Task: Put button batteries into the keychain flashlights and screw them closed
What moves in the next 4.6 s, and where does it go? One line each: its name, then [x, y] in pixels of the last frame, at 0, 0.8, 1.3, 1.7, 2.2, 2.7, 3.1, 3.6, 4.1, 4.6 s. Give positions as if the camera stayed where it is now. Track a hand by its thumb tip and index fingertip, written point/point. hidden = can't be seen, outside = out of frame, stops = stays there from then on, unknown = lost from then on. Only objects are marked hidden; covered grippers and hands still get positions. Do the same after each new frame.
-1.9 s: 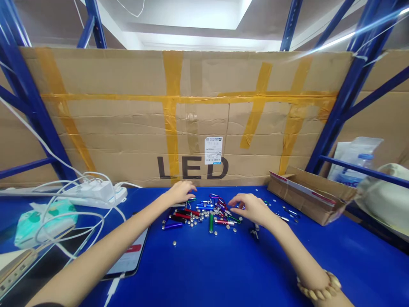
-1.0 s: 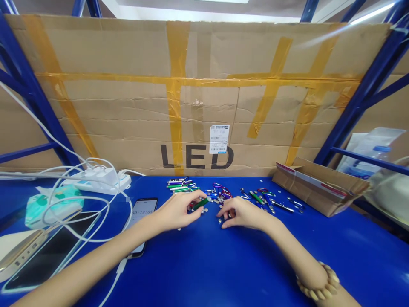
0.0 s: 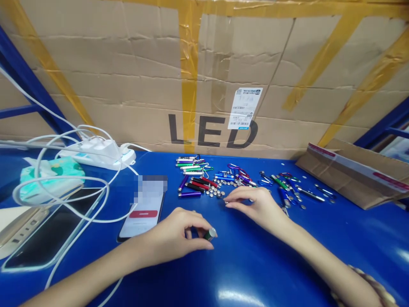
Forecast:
green flashlight body: [208, 234] [209, 241] [186, 186] [198, 209] [202, 220] [203, 221] [200, 222] [201, 217] [205, 224] [205, 223]
silver button battery: [194, 213] [194, 213] [194, 213] [204, 212] [216, 212] [213, 215] hidden hidden hidden hidden
silver button battery: hidden hidden hidden hidden hidden hidden hidden hidden [226, 197] [213, 218]
left hand: [213, 246]/[217, 241] [216, 253]/[211, 256] [196, 189]/[194, 188] [203, 212]/[207, 210] [207, 225]/[211, 225] [210, 230]/[209, 222] [207, 228]/[212, 224] [209, 224]/[209, 217] [212, 231]/[214, 225] [211, 231]/[213, 222]
right hand: [226, 205]/[225, 206] [225, 244]/[201, 223] [207, 229]/[195, 204] [207, 219]/[202, 215] [216, 214]/[215, 213] [216, 217]/[213, 215] [215, 228]/[206, 224] [228, 197]/[224, 187] [226, 196]/[225, 195] [219, 225]/[212, 224]

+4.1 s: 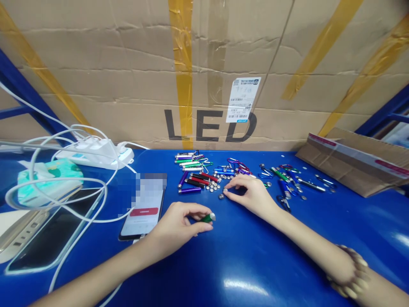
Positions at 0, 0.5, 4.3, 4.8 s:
green flashlight body: [206, 219] [206, 218] [203, 211] [203, 219]
silver button battery: [226, 191] [213, 213] hidden hidden
left hand: [213, 226]/[215, 219] [212, 225]/[214, 217] [213, 218]/[212, 211] [213, 230]/[206, 220]
right hand: [226, 190]/[225, 189] [219, 219]/[212, 219] unknown

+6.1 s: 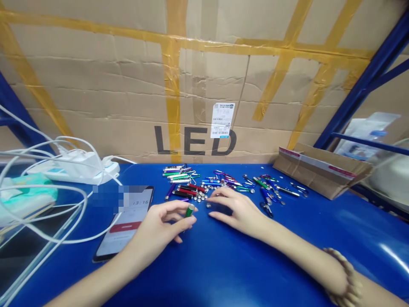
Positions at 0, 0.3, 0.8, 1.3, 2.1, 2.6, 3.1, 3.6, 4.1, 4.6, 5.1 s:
green flashlight body: [189, 213] [193, 219] [195, 224] [192, 220] [194, 231] [200, 232] [207, 246] [201, 233] [205, 242] [208, 251] [200, 236]
silver flashlight end cap: [208, 205] [213, 210] [215, 216] [213, 215] [208, 228] [210, 230] [213, 243] [213, 230] [213, 241] [215, 251] [209, 225]
left hand: [198, 216]/[196, 211] [201, 225]/[201, 217] [202, 231]/[201, 225] [200, 227]/[200, 222] [202, 231]/[211, 229] [200, 233]/[209, 239] [196, 247]/[208, 260] [201, 238]/[217, 238] [204, 245]/[217, 251] [207, 250]/[214, 263] [203, 236]/[214, 236]
right hand: [213, 212]/[207, 202] [210, 214]/[206, 210] [212, 218]/[211, 215] [215, 215]/[209, 215] [215, 227]/[218, 238] [210, 234]/[212, 243] [203, 252]/[220, 252] [212, 233]/[217, 243] [213, 241]/[220, 258] [212, 248]/[222, 271] [219, 210]/[227, 233]

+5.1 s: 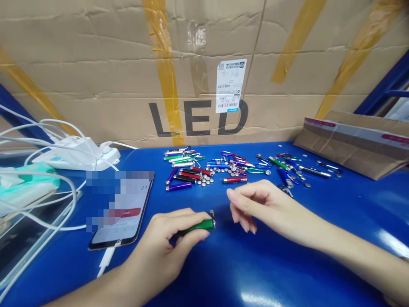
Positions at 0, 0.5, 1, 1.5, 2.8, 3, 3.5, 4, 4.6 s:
green flashlight body: [201, 226] [191, 211] [198, 222] [199, 222] [201, 229] [205, 229] [201, 227] [205, 230] [213, 246]
silver flashlight end cap: [212, 213] [214, 221] [221, 208] [215, 219] [214, 223] [215, 227] [219, 224] [218, 227] [222, 245]
left hand: [205, 226]/[218, 226] [196, 212]/[197, 208] [204, 225]/[210, 219] [204, 223]/[215, 219] [203, 232]/[221, 232] [202, 233]/[217, 240] [204, 231]/[225, 225] [206, 237]/[228, 223] [205, 245]/[223, 246]
right hand: [223, 196]/[234, 224] [212, 231]/[206, 219] [214, 220]/[218, 211] [225, 220]/[217, 223] [213, 222]/[213, 224] [218, 228]/[213, 229] [223, 220]/[222, 226] [221, 225]/[218, 226] [227, 242]/[229, 265]

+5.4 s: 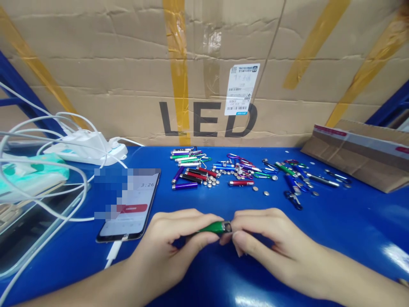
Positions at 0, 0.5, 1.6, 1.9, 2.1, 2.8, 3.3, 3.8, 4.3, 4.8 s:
green flashlight body: [213, 228] [206, 217] [208, 229] [207, 232] [207, 229] [202, 223] [203, 219] [187, 211] [182, 219] [179, 219]
silver flashlight end cap: [228, 227] [218, 212] [213, 220] [215, 223] [213, 221] [207, 209] [209, 208] [190, 195] [181, 200] [181, 203]
green carabiner clip: [262, 175] [262, 175] [262, 175] [262, 175] [262, 175] [262, 175] [269, 167] [230, 210] [220, 223] [216, 226]
left hand: [214, 233]/[235, 230] [212, 218]/[219, 217] [219, 236]/[208, 223] [220, 237]/[209, 225] [217, 234]/[208, 224] [213, 223]/[203, 211] [215, 219]/[210, 212] [207, 209]/[201, 215] [215, 223]/[190, 220] [207, 221]/[188, 223]
right hand: [229, 232]/[233, 256] [246, 196]/[239, 174] [244, 186]/[241, 183] [244, 187]/[240, 183] [244, 184]/[241, 180] [270, 170]/[264, 166] [263, 161]/[262, 164] [229, 207]/[219, 202] [222, 230]/[209, 214] [217, 220]/[209, 223]

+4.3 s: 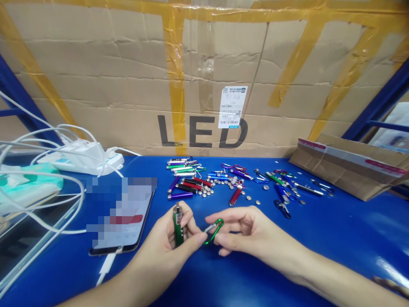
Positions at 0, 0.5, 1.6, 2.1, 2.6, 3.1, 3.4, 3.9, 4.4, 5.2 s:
green flashlight body: [178, 228] [175, 228] [182, 233] [189, 258] [193, 282] [192, 273] [196, 293] [196, 258] [200, 264] [187, 197]
silver flashlight end cap: [177, 210] [177, 213] [185, 230] [194, 257] [199, 286] [200, 277] [203, 300] [208, 241] [212, 245] hidden
green carabiner clip: [213, 231] [210, 235] [212, 240] [213, 265] [215, 275] [214, 264] [216, 254] [219, 235] [211, 240] [184, 187]
left hand: [209, 231]/[185, 229] [202, 230]/[183, 232] [203, 240]/[184, 245] [201, 254]/[194, 271] [191, 266]/[201, 294] [191, 260]/[201, 285] [184, 269]/[202, 299] [219, 279]/[202, 270] [220, 289]/[199, 286] [196, 200]/[188, 223]
right hand: [215, 238]/[203, 222] [211, 229]/[203, 232] [211, 245]/[201, 256] [216, 275]/[217, 301] [211, 287]/[240, 300] [208, 270]/[213, 295] [214, 263]/[214, 293] [230, 231]/[210, 230] [228, 241]/[206, 242] [226, 209]/[213, 189]

